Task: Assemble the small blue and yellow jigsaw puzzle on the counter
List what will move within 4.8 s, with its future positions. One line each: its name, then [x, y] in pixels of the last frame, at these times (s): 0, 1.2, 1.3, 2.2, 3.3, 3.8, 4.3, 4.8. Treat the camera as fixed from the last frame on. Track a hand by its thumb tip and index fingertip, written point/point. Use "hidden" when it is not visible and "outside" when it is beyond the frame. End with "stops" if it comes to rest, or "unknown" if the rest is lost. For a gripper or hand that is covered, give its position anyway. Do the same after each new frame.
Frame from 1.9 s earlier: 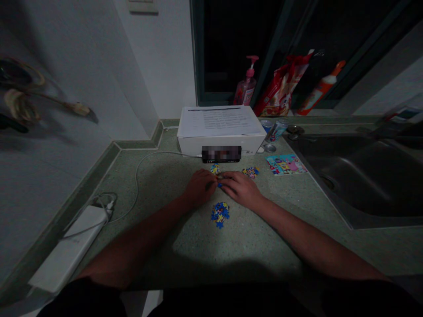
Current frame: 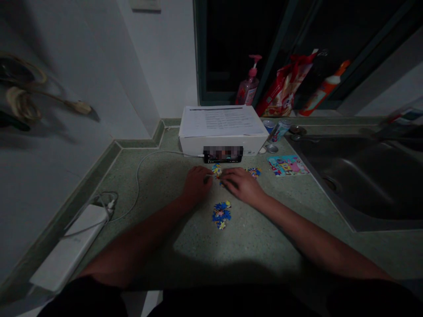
right hand: [224, 182]/[219, 182] [220, 177]/[218, 176] [220, 177]/[217, 175] [222, 176]/[221, 175] [222, 180]/[220, 183] [220, 174]/[218, 172] [222, 175]/[221, 174] [223, 176]/[223, 175]

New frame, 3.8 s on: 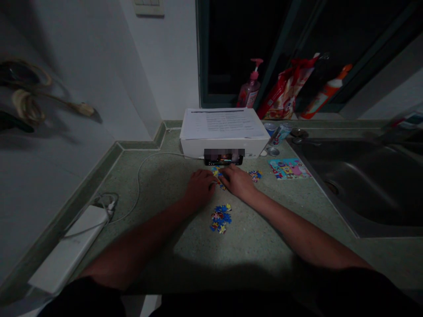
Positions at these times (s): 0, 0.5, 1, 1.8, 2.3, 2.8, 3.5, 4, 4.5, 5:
left hand: [213, 183]/[220, 184] [213, 183]/[219, 184] [212, 184]/[217, 180] [216, 182]/[220, 179] [222, 177]/[226, 175] [223, 176]/[225, 175] [222, 176]/[225, 174] stops
right hand: [221, 177]/[218, 174] [222, 178]/[222, 176] [224, 179]/[224, 177] [219, 179]/[223, 177] [224, 174]/[229, 172] [228, 169]/[230, 171] stops

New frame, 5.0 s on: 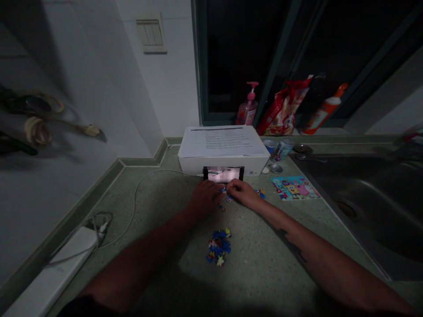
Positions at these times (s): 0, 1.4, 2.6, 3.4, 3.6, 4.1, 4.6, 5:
yellow patterned puzzle piece: hidden [215, 190] [218, 196] [219, 197] [221, 198] [222, 196] stops
left hand: [221, 193]/[224, 189] [210, 192]/[215, 194] [214, 198]/[217, 197] [212, 199]/[216, 196] [213, 199]/[217, 198] [213, 196]/[217, 195] stops
right hand: [226, 189]/[228, 192] [224, 249]/[228, 249] [226, 199]/[224, 201] [228, 196]/[224, 195] [225, 199]/[221, 195] [227, 196]/[225, 197] [228, 194]/[225, 194] [228, 195]/[225, 193]

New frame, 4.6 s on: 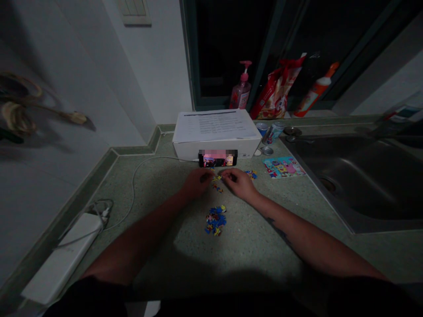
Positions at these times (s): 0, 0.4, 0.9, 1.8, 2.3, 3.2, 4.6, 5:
left hand: [209, 178]/[213, 176] [209, 178]/[213, 176] [210, 181]/[215, 180] [213, 183]/[218, 181] [208, 178]/[213, 176] [211, 179]/[213, 177] [213, 187]/[218, 187] [215, 206]/[218, 208]
right hand: [223, 177]/[220, 176] [223, 177]/[220, 176] [220, 183]/[217, 183] [252, 171]/[249, 170] [252, 173]/[247, 172] [246, 172]/[240, 169] [226, 182]/[221, 179] [226, 183]/[220, 181]

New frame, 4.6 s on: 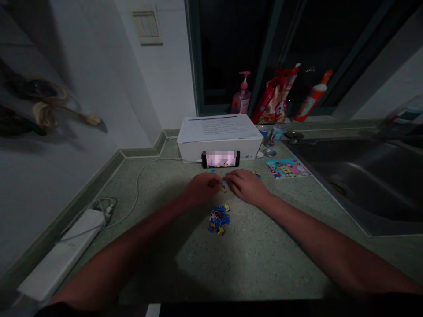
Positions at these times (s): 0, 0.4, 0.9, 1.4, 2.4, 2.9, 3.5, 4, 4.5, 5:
small blue puzzle piece: [212, 171] [212, 171] [212, 171] [212, 171] [210, 182] [213, 185] [216, 191] hidden hidden hidden
left hand: [216, 186]/[221, 186] [218, 205]/[222, 207] [213, 194]/[217, 196] [212, 191]/[218, 186] [208, 186]/[213, 180] [206, 187]/[215, 182] [211, 194]/[218, 191] [218, 200]/[222, 200] [215, 195]/[221, 193] [215, 195]/[223, 193]
right hand: [229, 182]/[224, 180] [229, 183]/[223, 181] [229, 182]/[224, 181] [229, 182]/[223, 181] [244, 179]/[232, 175] [240, 179]/[230, 176] [231, 182]/[227, 181] [235, 179]/[231, 179] [234, 180]/[229, 179] [229, 183]/[224, 180]

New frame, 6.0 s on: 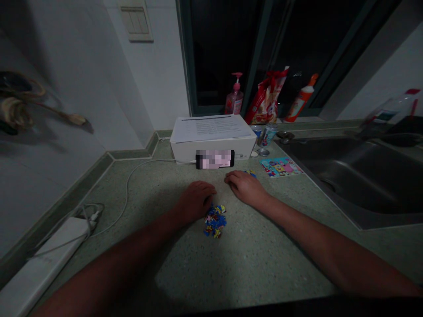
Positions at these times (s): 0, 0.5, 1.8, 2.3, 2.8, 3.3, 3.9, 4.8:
left hand: [209, 197]/[217, 195] [199, 195]/[210, 191] [232, 238]/[236, 221] [232, 242]/[237, 226] [227, 218]/[230, 219] [226, 216]/[229, 213] [224, 222]/[232, 210] [228, 226]/[233, 209]

